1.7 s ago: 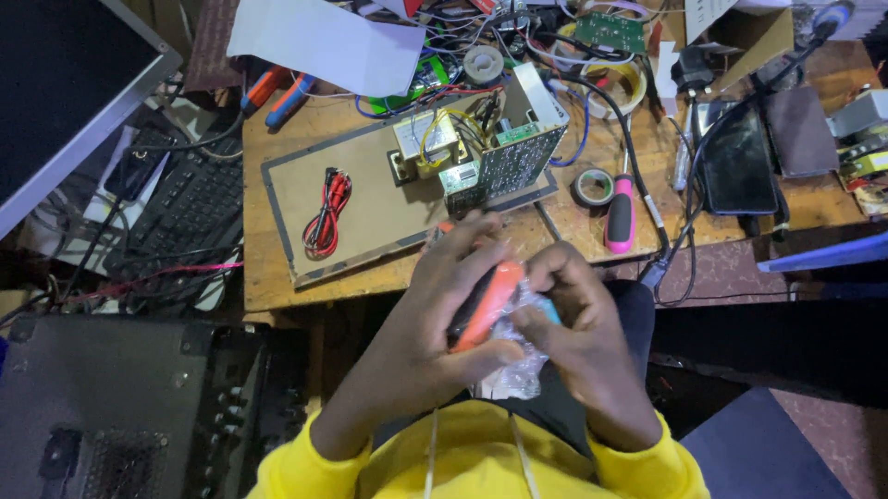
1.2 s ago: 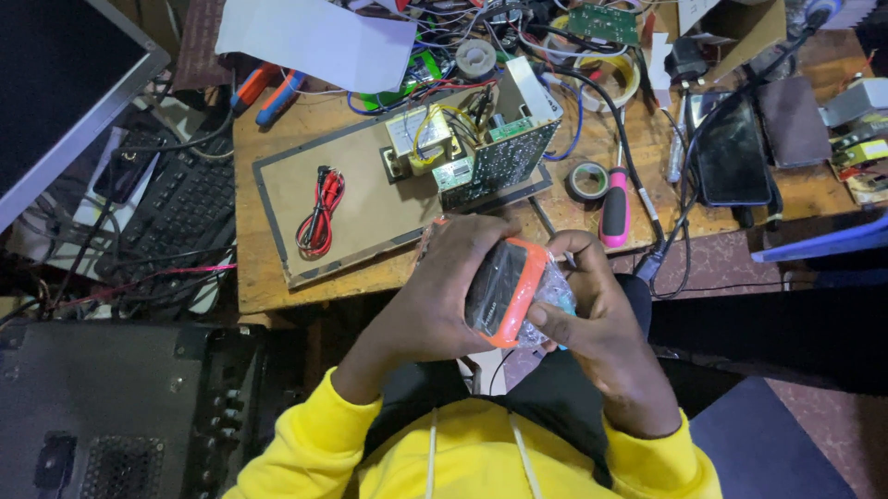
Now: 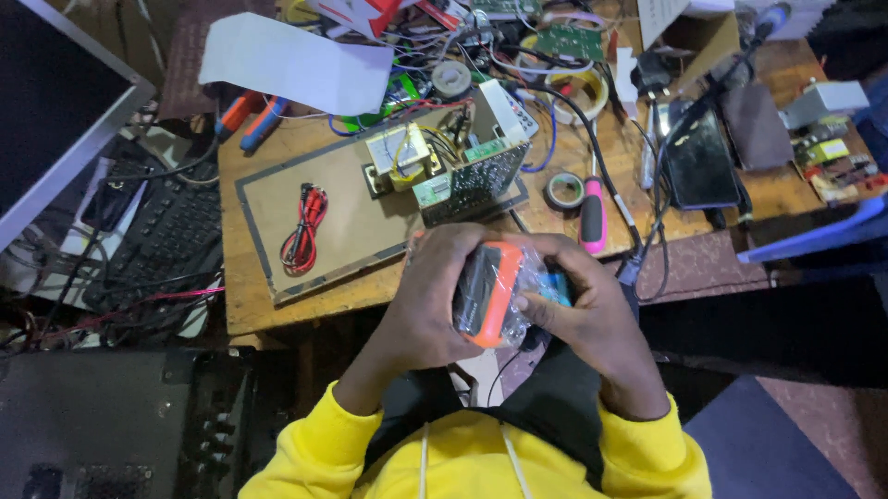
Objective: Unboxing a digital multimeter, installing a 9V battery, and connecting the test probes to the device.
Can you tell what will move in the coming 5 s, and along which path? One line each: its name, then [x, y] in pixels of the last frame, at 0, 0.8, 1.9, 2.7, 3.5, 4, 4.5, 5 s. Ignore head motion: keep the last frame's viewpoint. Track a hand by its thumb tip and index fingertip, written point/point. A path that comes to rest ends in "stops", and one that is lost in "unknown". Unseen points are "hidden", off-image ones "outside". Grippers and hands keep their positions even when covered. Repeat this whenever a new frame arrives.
orange digital multimeter: [475, 283] [474, 287] [484, 285] [463, 391] [467, 377] [455, 368] [464, 365] [477, 364]
clear plastic bag: [513, 294] [498, 295] [510, 278] [483, 340] [474, 340] [457, 339] [468, 340] [483, 346]
blue 9V battery: [556, 286] hidden [557, 313] [530, 356] [522, 323] [530, 323] [537, 322] [552, 324]
dark battery compartment cover: hidden hidden hidden hidden hidden [451, 324] [465, 325] [493, 328]
left hand: [504, 344]/[496, 241] [507, 337]/[502, 240] [518, 333]/[497, 240] [481, 306]/[483, 302] [454, 305]/[470, 307] [417, 300]/[425, 302] [429, 308]/[446, 304] [480, 361]/[481, 303]
right hand: [515, 295]/[508, 237] [537, 281]/[512, 243] [519, 307]/[522, 290] [501, 309]/[504, 298] [477, 313]/[475, 300] [540, 288]/[522, 282] [497, 316]/[501, 314] [510, 317]/[509, 312]

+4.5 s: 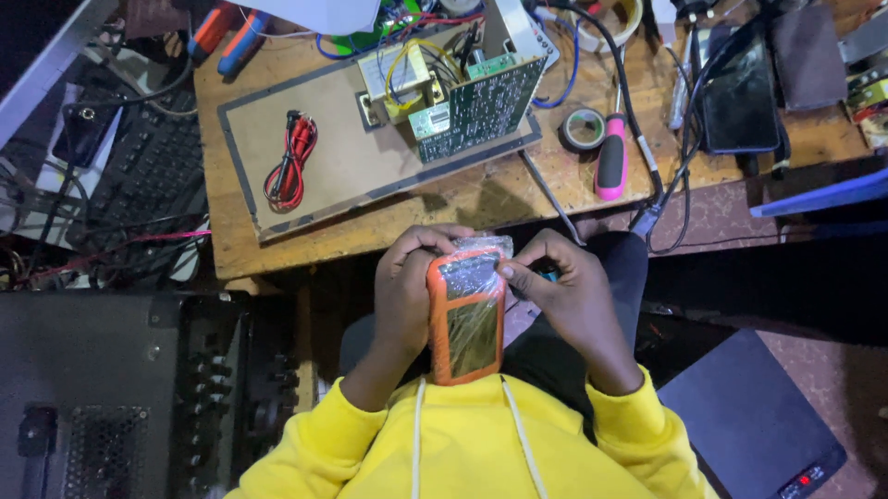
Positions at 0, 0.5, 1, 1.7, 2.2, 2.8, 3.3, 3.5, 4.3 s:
orange digital multimeter: [466, 316] [480, 315] [478, 315] [446, 303] [425, 315] [425, 318] [470, 313] [498, 305] [654, 213]
clear plastic bag: [472, 291] [487, 298] [490, 302] [458, 295] [432, 319] [429, 329] [463, 330] [493, 319] [458, 259]
blue 9V battery: [547, 274] [563, 277] [567, 269] [533, 283] [497, 300] [485, 304] [554, 290] [595, 282] [712, 269]
dark battery compartment cover: [469, 274] [499, 279] [498, 275] [474, 262] [440, 291] [437, 292] [499, 299] [542, 276] [758, 196]
left hand: [431, 255]/[450, 252] [484, 312]/[487, 253] [472, 313]/[472, 256] [439, 277]/[425, 263] [440, 307]/[420, 272] [427, 309]/[420, 268] [447, 364]/[452, 327] [465, 357]/[468, 325] [367, 285]/[382, 289]
right hand: [503, 266]/[509, 264] [518, 268]/[517, 262] [522, 262]/[514, 254] [502, 267]/[489, 235] [472, 291]/[458, 270] [460, 309]/[453, 300] [494, 314]/[505, 284] [536, 291]/[551, 267] [748, 197]/[760, 201]

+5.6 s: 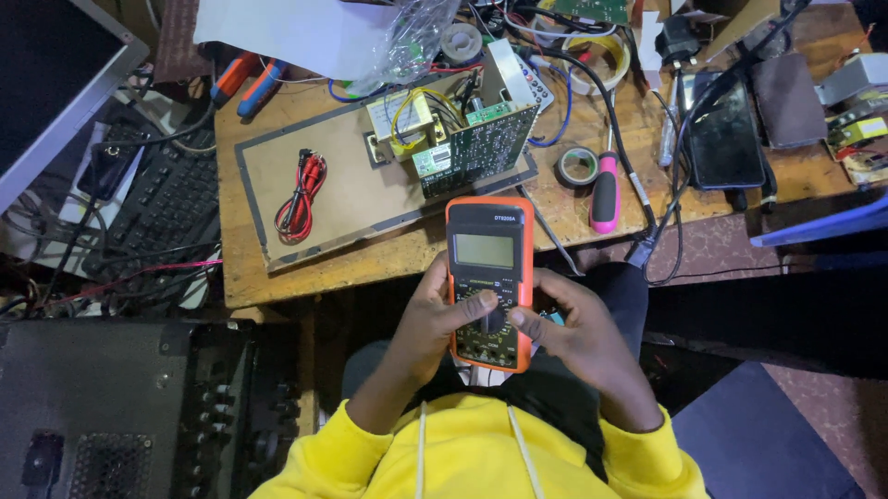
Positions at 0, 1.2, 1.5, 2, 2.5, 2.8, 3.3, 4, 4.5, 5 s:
orange digital multimeter: [488, 283] [476, 334] [482, 331] [479, 329] [470, 331] [460, 339] [464, 344] [465, 352] [465, 348] [463, 323]
blue 9V battery: [554, 320] [566, 287] [569, 278] [558, 278] [548, 278] [546, 315] [535, 325] [533, 322] [531, 319] [536, 289]
dark battery compartment cover: hidden [505, 279] [535, 253] [520, 203] [520, 211] stops
left hand: [497, 296]/[479, 246] [494, 328]/[507, 293] [501, 313]/[508, 272] [491, 321]/[500, 277] [485, 294]/[484, 269] [471, 291]/[455, 230] [492, 323]/[490, 291] [491, 308]/[491, 295] [484, 296]/[484, 296] [469, 264]/[477, 258]
right hand: [505, 310]/[498, 278] [496, 289]/[497, 261] [517, 257]/[526, 243] [524, 210]/[528, 179] [496, 273]/[497, 259] [496, 303]/[499, 293] [517, 336]/[509, 297] [488, 324]/[486, 301] [505, 334]/[514, 305] [509, 304]/[504, 269]

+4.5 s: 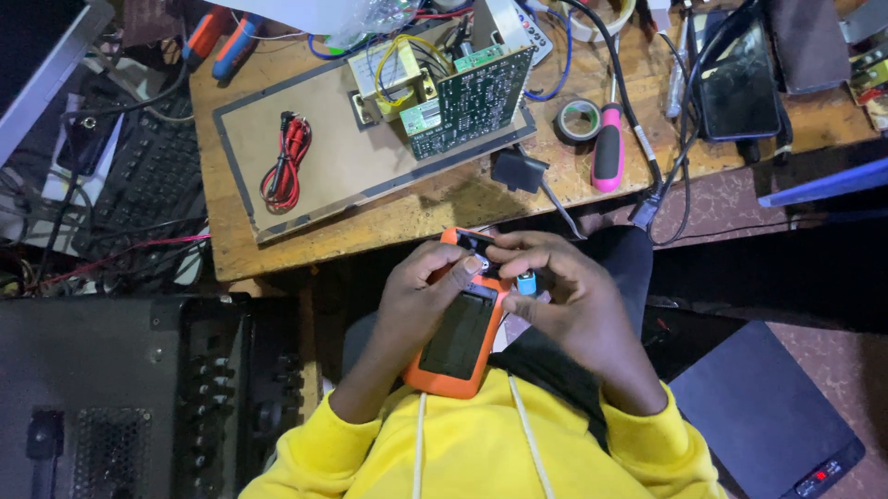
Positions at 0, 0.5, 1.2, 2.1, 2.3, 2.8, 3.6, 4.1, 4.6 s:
orange digital multimeter: [459, 315] [456, 289] [452, 287] [445, 289] [445, 290] [444, 287] [448, 289] [460, 298] [457, 292]
blue 9V battery: [527, 283] [531, 251] [510, 232] [506, 234] [506, 234] [513, 233] [499, 240] [493, 243] [505, 233]
left hand: [478, 261]/[478, 261] [461, 227]/[470, 221] [470, 239]/[475, 224] [469, 239]/[470, 232] [469, 240]/[470, 233] [468, 238]/[467, 231] [468, 246]/[471, 242] [466, 247]/[473, 245] [479, 239]/[473, 230]
right hand: [500, 299]/[509, 268] [503, 267]/[498, 231] [501, 241]/[509, 215] [495, 243]/[504, 220] [495, 242]/[504, 217] [512, 243]/[502, 214] [498, 249]/[491, 222] [485, 250]/[485, 220] [503, 243]/[498, 219]

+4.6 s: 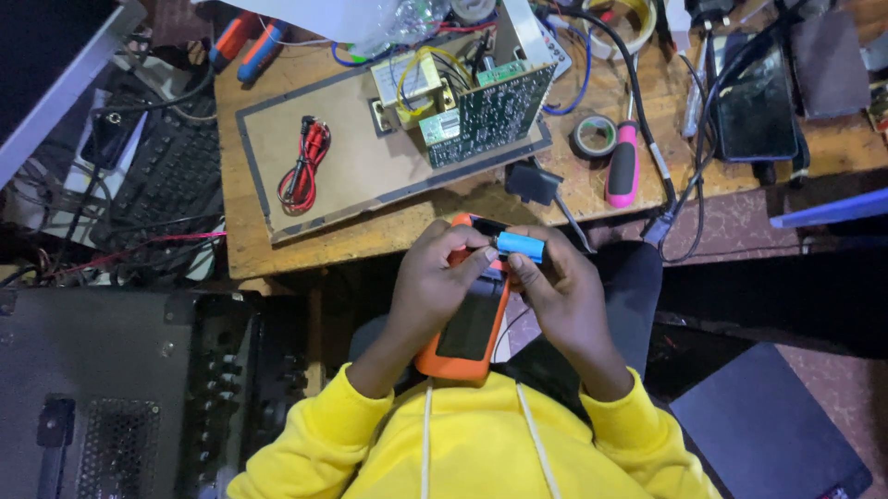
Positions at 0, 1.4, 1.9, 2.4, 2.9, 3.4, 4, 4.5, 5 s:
blue 9V battery: [520, 247] [519, 252] [520, 257] [520, 257] [530, 252] [536, 250] [531, 257] [529, 264] [551, 273]
left hand: [493, 251]/[488, 241] [493, 254]/[493, 255] [487, 250]/[495, 250] [493, 254]/[498, 250] [498, 256]/[497, 251] [501, 258]/[503, 252] [501, 257]/[500, 249] [495, 252]/[504, 249] [489, 244]/[493, 248]
right hand: [518, 256]/[514, 232] [511, 259]/[521, 235] [509, 265]/[520, 240] [513, 264]/[522, 240] [526, 263]/[528, 238] [536, 256]/[536, 229] [525, 269]/[529, 243] [526, 278]/[533, 251] [548, 282]/[551, 259]

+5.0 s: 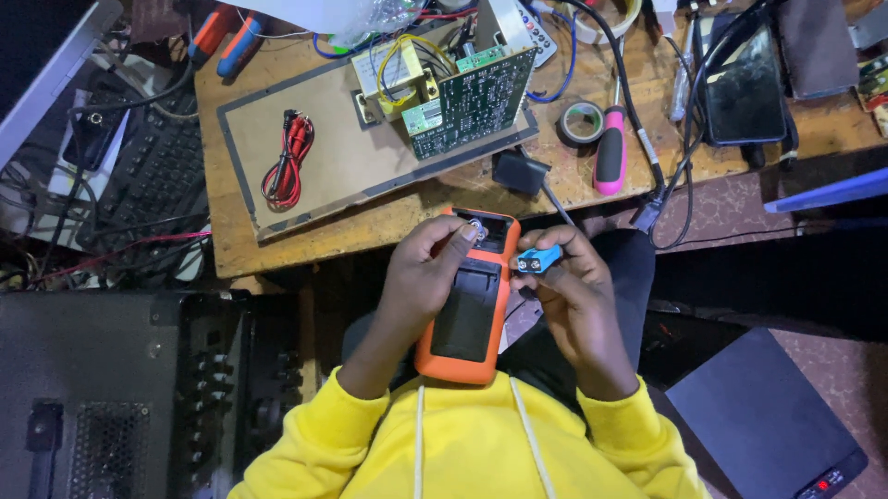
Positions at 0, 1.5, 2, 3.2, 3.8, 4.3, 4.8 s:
blue 9V battery: [538, 259] [531, 247] [531, 248] [510, 253] [514, 259] [518, 259] [528, 258]
left hand: [475, 232]/[480, 236] [494, 251]/[495, 231] [489, 254]/[496, 236] [480, 250]/[488, 240] [479, 254]/[497, 248] [484, 271]/[493, 255] [493, 254]/[494, 245]
right hand: [536, 268]/[538, 245] [531, 256]/[530, 227] [529, 259]/[531, 229] [503, 261]/[511, 240] [506, 267]/[518, 248] [504, 269]/[512, 244] [524, 268]/[519, 244]

